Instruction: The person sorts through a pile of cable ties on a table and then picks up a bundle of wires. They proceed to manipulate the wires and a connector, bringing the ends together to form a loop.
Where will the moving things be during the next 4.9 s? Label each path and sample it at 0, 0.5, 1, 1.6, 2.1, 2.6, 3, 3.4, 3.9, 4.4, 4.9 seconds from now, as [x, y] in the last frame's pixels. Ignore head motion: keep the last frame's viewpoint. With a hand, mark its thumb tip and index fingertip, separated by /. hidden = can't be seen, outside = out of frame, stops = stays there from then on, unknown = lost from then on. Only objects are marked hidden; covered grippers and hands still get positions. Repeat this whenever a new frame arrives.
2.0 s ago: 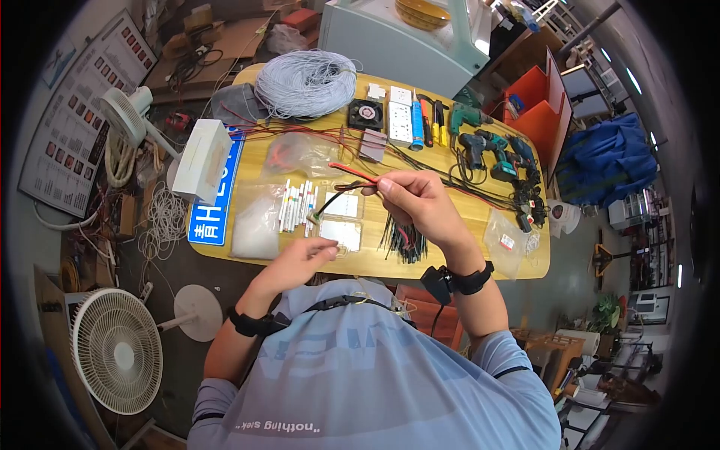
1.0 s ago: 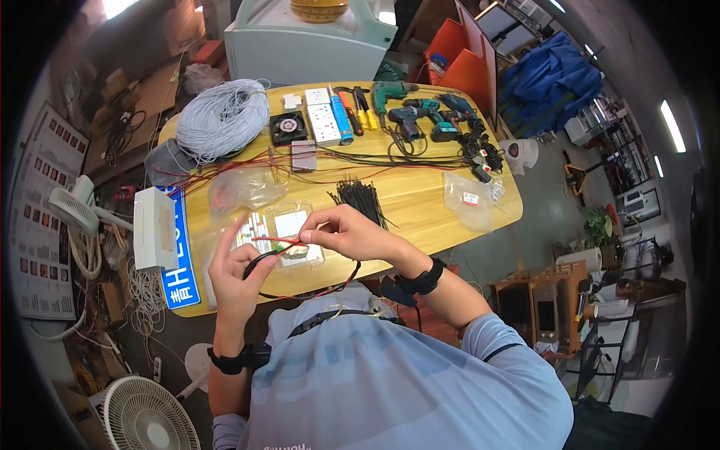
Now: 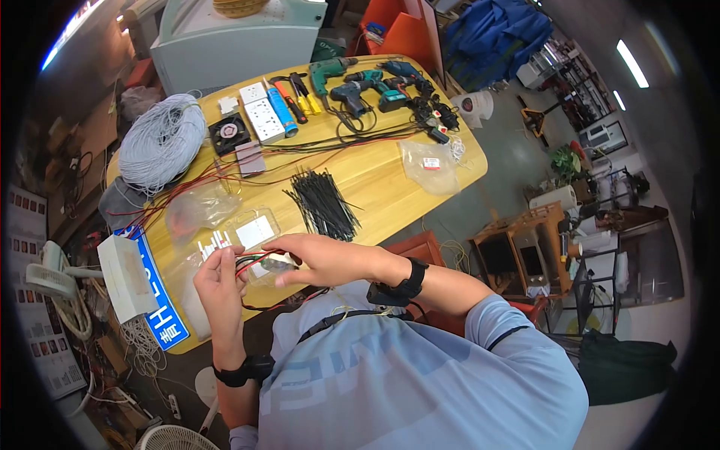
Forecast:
red and black cable with plug: [257, 261] [303, 155] [370, 31] [350, 97] [377, 146] [383, 178] [379, 179] [388, 165] stops
left hand: [227, 250]/[242, 251] [243, 226]/[241, 217] [281, 216]/[285, 215] [312, 197]/[312, 199] [309, 207]/[311, 206] [275, 259]/[277, 257] [247, 307]/[250, 304] [246, 306]/[250, 303] [272, 250]/[274, 249] [279, 207]/[282, 209] [285, 184]/[287, 187]
right hand: [278, 275]/[267, 248] [341, 154]/[351, 140] [402, 47]/[397, 56] [365, 92]/[365, 99] [411, 150]/[402, 155] [398, 203]/[395, 212] [390, 204]/[400, 204] [363, 210]/[370, 208] [390, 168]/[395, 165] [413, 133]/[413, 129] [427, 108]/[432, 108]

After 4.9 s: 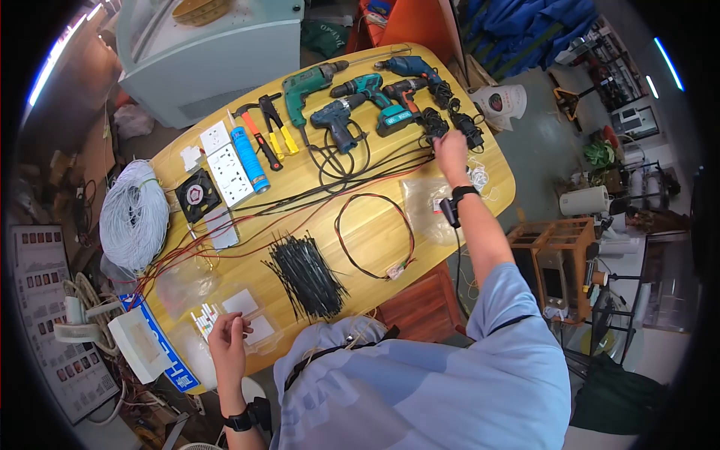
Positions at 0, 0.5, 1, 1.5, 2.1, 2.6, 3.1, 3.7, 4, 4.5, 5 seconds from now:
red and black cable with red-labelled white plug: [321, 195] [307, 326] [259, 312] [235, 369] [241, 405] [241, 410] [239, 406] [244, 402] [238, 383] [230, 394] [226, 366]
left hand: [238, 319]/[242, 315] [269, 317]/[200, 290] [171, 377]/[170, 373] [92, 375]/[104, 378] [267, 414]/[236, 396] [236, 424]/[223, 427] [223, 409]/[219, 416] [208, 412]/[206, 393] [238, 408]/[229, 397] [210, 408]/[207, 397] [226, 408]/[212, 402]
right hand: [438, 139]/[445, 137] [422, 269]/[405, 261] [486, 166]/[473, 161] [459, 272]/[462, 264] [259, 402]/[266, 394] [270, 394]/[249, 371] [266, 410]/[266, 393] [266, 406]/[259, 392] [256, 355]/[260, 350] [272, 390]/[256, 390] [258, 313]/[263, 318]

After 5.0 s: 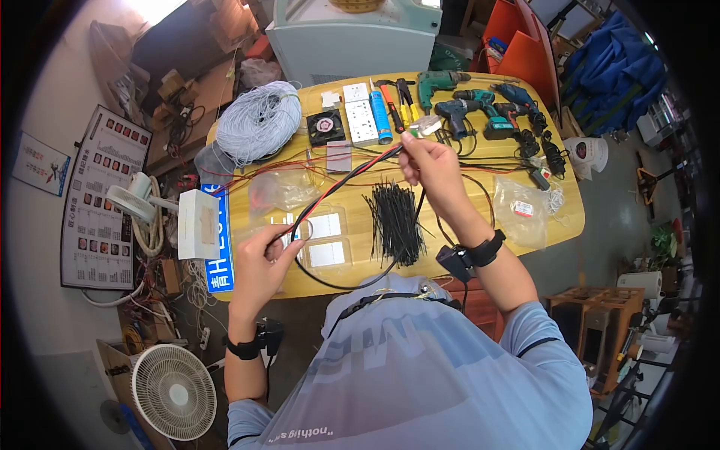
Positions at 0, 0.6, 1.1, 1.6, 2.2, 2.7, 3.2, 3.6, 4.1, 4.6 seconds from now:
red and black cable with red-labelled white plug: [341, 186] [348, 178] [340, 198] [335, 203] [376, 157] [356, 144] [372, 166] [387, 174] [363, 129] [362, 129]
left hand: [299, 243]/[287, 234] [304, 231]/[312, 230] [285, 219]/[292, 216] [334, 206]/[328, 186] [264, 235]/[257, 234] [288, 210]/[300, 200] [320, 207]/[322, 177] [257, 205]/[257, 198] [257, 208]/[272, 217] [311, 175]/[318, 161]
right hand: [402, 142]/[399, 156] [408, 149]/[404, 140] [410, 174]/[400, 172] [351, 202]/[342, 185] [428, 135]/[426, 144] [404, 133]/[394, 144] [440, 131]/[426, 148] [456, 148]/[451, 161] [455, 96]/[441, 112] [436, 109]/[418, 136]

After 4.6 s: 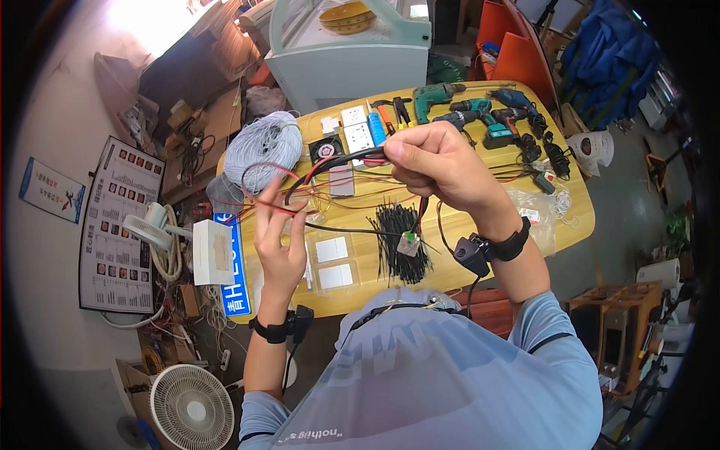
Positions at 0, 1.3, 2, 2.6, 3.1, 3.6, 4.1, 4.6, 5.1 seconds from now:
red and black cable with red-labelled white plug: [332, 166] [356, 180] [325, 191] [331, 208] [342, 208] [352, 211] [357, 223] [354, 205] [343, 200]
left hand: [297, 210]/[301, 197] [310, 264]/[311, 265] [257, 218]/[248, 204] [317, 244]/[304, 247] [319, 242]/[306, 216] [324, 232]/[330, 219] [353, 240]/[346, 234] [306, 228]/[304, 211] [275, 226]/[279, 195]
right hand: [390, 142]/[379, 170] [434, 147]/[427, 172] [389, 190]/[384, 209] [349, 210]/[349, 217] [361, 208]/[357, 218] [374, 211]/[367, 219] [372, 224]/[367, 226] [391, 194]/[382, 208] [397, 172]/[383, 190]

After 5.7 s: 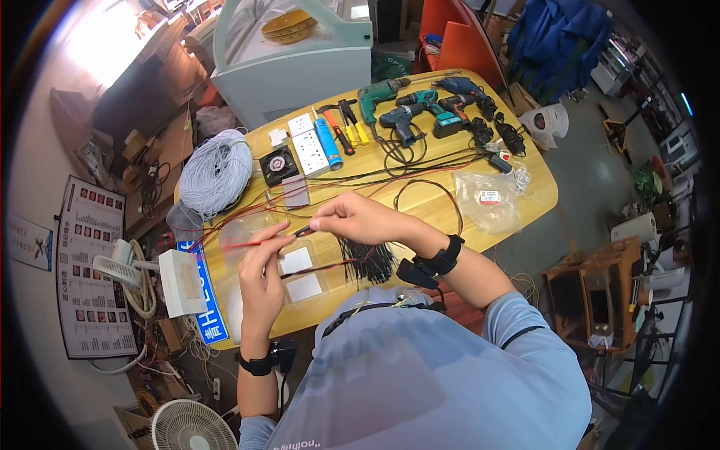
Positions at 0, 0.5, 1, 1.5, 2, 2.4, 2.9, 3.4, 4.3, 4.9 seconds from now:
red and black cable with red-labelled white plug: [309, 233] [321, 209] [317, 220] [314, 221] [306, 223] [302, 264] [292, 278] [288, 279] [277, 252] [260, 297]
left hand: [278, 247]/[290, 235] [297, 284]/[316, 278] [294, 276]/[234, 253] [291, 245]/[307, 242] [288, 242]/[288, 236] [270, 248]/[276, 232] [259, 242]/[236, 210] [252, 276]/[200, 255] [245, 256]/[253, 250] [233, 276]/[248, 280]
right hand: [312, 227]/[315, 235] [333, 179]/[341, 198] [326, 183]/[314, 201] [327, 182]/[316, 202] [328, 196]/[318, 208] [332, 266]/[335, 273] [317, 299]/[316, 289] [290, 251]/[272, 207] [293, 240]/[283, 233] [269, 308]/[257, 299]

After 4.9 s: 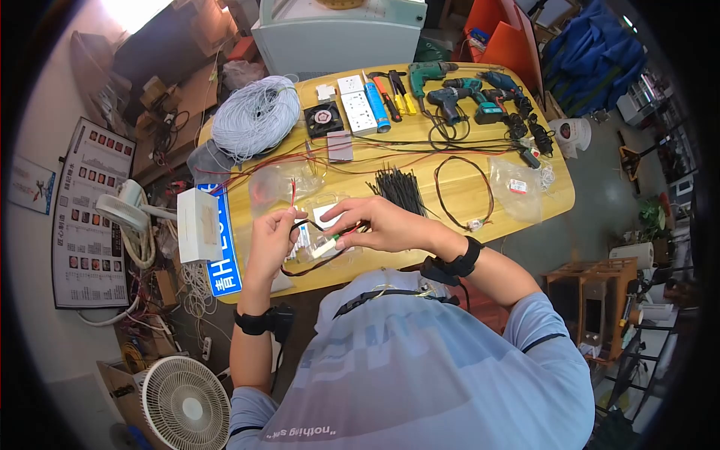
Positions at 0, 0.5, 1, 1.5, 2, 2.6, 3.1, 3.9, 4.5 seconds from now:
red and black cable with red-labelled white plug: [317, 236] [337, 254] [384, 253] [450, 211] [465, 192] [466, 183] stops
left hand: [294, 208]/[307, 216] [338, 268]/[321, 259] [352, 233]/[352, 233] [442, 179]/[430, 175] [479, 167]/[476, 157] [455, 157]/[454, 146] [349, 263]/[345, 254] [316, 292]/[316, 288] [351, 235]/[350, 233]
right hand: [342, 242]/[329, 232] [336, 260]/[349, 251] [429, 244]/[429, 248] [486, 213]/[483, 218] [474, 218]/[469, 225] [481, 209]/[478, 220] [416, 206]/[422, 196] [410, 192]/[416, 184] [504, 143]/[506, 142]

